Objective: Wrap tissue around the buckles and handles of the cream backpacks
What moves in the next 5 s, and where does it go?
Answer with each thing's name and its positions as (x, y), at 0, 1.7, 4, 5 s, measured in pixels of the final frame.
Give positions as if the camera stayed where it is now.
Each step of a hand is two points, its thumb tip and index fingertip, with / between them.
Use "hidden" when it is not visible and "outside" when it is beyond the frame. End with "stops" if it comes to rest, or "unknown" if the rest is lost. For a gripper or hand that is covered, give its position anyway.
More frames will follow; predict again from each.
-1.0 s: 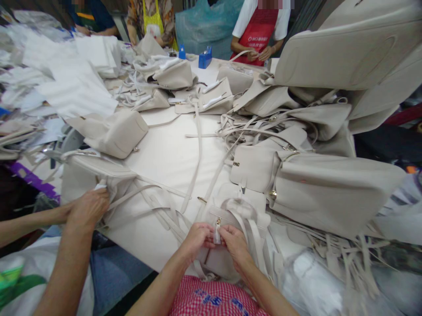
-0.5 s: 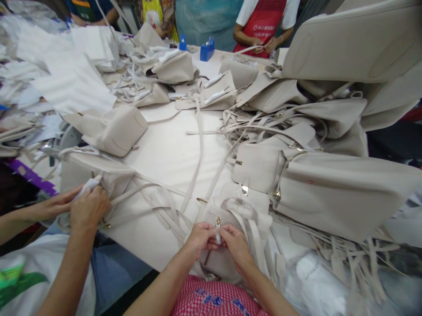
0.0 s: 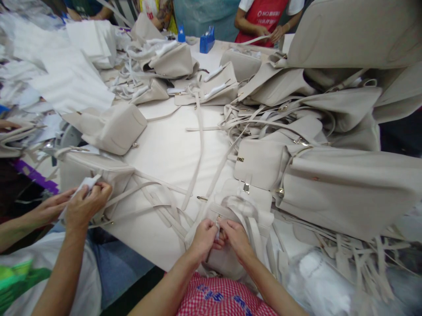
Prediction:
cream backpack: (234, 230) (241, 243) (237, 237) (234, 234)
left hand: (223, 224)/(219, 229) (228, 232)/(223, 233) (220, 236)/(219, 233) (218, 235)/(213, 234)
right hand: (220, 221)/(223, 233) outside unknown

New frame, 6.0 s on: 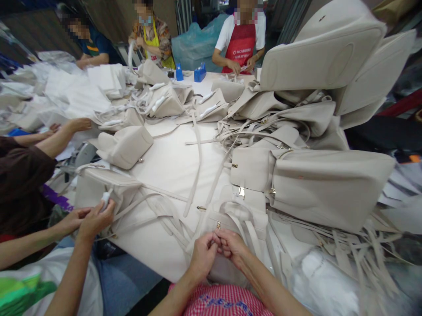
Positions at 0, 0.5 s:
left hand: (220, 245)/(219, 247) (218, 236)/(215, 242)

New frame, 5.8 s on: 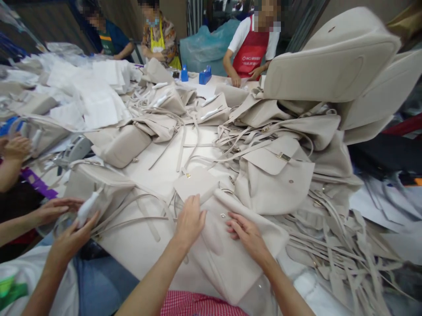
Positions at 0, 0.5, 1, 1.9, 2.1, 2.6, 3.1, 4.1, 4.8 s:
cream backpack: (231, 239) (234, 239) (238, 242) (238, 242) (241, 245) (238, 247) (240, 255) (237, 253) (247, 274)
left hand: (203, 212)/(201, 200) (219, 212)/(214, 206) (220, 225)/(229, 219) (212, 229)/(226, 219) (213, 231)/(228, 219) (213, 233)/(227, 220) (214, 242)/(227, 227) (216, 226)/(223, 217) unknown
right hand: (231, 220)/(227, 214) (240, 216)/(234, 212) (242, 224)/(236, 222) (253, 253)/(253, 261) (246, 235)/(236, 234) (249, 238)/(246, 244) (238, 238)/(233, 242) unknown

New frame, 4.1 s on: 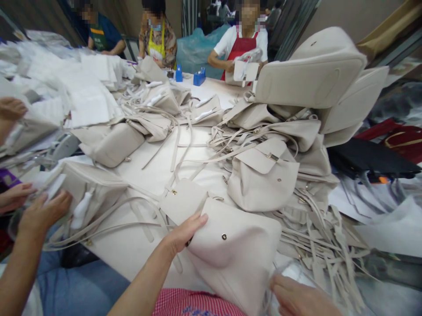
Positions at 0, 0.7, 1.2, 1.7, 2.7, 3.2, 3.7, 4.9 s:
cream backpack: (231, 248) (240, 267) (242, 292) outside outside outside outside outside

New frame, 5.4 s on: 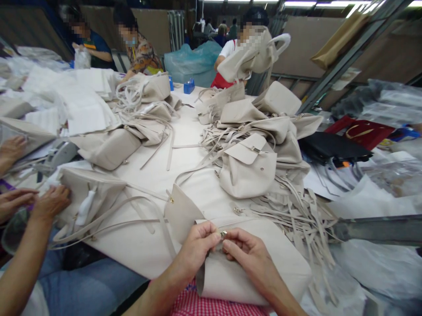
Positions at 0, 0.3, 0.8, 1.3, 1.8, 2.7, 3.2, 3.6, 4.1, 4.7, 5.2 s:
cream backpack: (245, 262) (244, 258) (236, 247) (236, 247) (233, 254) (240, 257) (238, 255) (239, 257) (238, 255) (226, 246) (181, 232)
left hand: (223, 235)/(215, 242) (221, 234)/(216, 239) (220, 228)/(216, 230) (221, 239)/(219, 240) (210, 234)/(207, 244) (209, 247)/(212, 252) (210, 249)/(212, 251) (212, 248)/(211, 247) (213, 244)/(212, 244) (226, 275)/(230, 269) (198, 272)/(206, 254)
right hand: (222, 239)/(220, 240) (222, 233)/(224, 242) (248, 213)/(249, 211) (228, 207)/(220, 201) (187, 205)/(190, 217) (223, 246)/(222, 249) (214, 245)/(213, 246) (216, 242)/(214, 247) (216, 239)/(217, 248) (212, 219)/(210, 219) (176, 197)/(177, 205)

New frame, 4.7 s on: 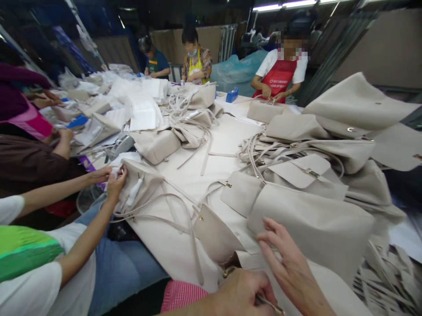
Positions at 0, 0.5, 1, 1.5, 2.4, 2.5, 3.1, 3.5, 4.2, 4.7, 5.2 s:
cream backpack: (270, 281) (229, 247) (217, 257) (232, 250) (229, 247) (231, 251) (243, 267) (233, 256) (241, 257) (240, 254) (239, 254)
left hand: outside/(276, 312) (249, 302)/(259, 285) (184, 263)/(221, 248) (247, 297)/(256, 272) (228, 256)/(230, 287) (233, 263)/(226, 305) (256, 296)/outside (213, 304)/outside (248, 279)/(228, 267) (248, 272)/(228, 266) (247, 276)/(227, 268)
right hand: (259, 243)/(254, 241) (225, 207)/(224, 215) (274, 270)/(251, 253) (285, 270)/(261, 253) (284, 274)/(256, 256) (285, 284)/(258, 262) outside (255, 273)/(236, 260) (264, 282)/(239, 274) (261, 275)/(241, 264) (264, 278)/(241, 265)

